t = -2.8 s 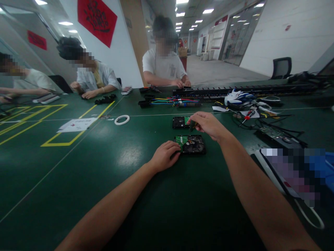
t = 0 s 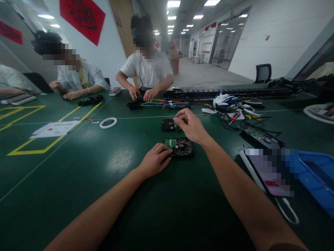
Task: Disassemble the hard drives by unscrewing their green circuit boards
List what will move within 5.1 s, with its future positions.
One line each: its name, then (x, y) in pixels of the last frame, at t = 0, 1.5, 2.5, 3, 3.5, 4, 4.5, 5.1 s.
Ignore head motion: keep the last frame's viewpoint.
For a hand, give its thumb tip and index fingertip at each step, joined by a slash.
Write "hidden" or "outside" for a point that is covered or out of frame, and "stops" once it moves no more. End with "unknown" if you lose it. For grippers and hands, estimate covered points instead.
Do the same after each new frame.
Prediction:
black and yellow screwdriver: (177, 126) (177, 124) (177, 123) (181, 120) (179, 121) (181, 121) (178, 122) (178, 123)
right hand: (175, 118)/(177, 117) (180, 125)/(176, 117) (180, 122)/(176, 118) (182, 120)/(179, 117) stops

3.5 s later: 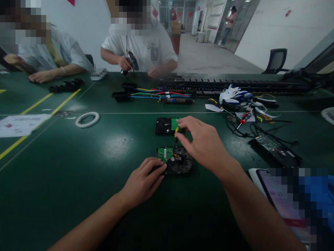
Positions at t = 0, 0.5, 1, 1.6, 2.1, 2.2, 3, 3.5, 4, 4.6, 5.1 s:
black and yellow screwdriver: (176, 135) (180, 134) (175, 136) (175, 137) (171, 139) (173, 138) (173, 143) stops
right hand: (179, 134)/(178, 129) (180, 132)/(181, 126) (178, 132)/(175, 126) (178, 132)/(175, 126) (174, 134)/(170, 128) (176, 134)/(173, 128) (175, 137)/(174, 133) (174, 139)/(171, 130) (175, 139)/(175, 133) stops

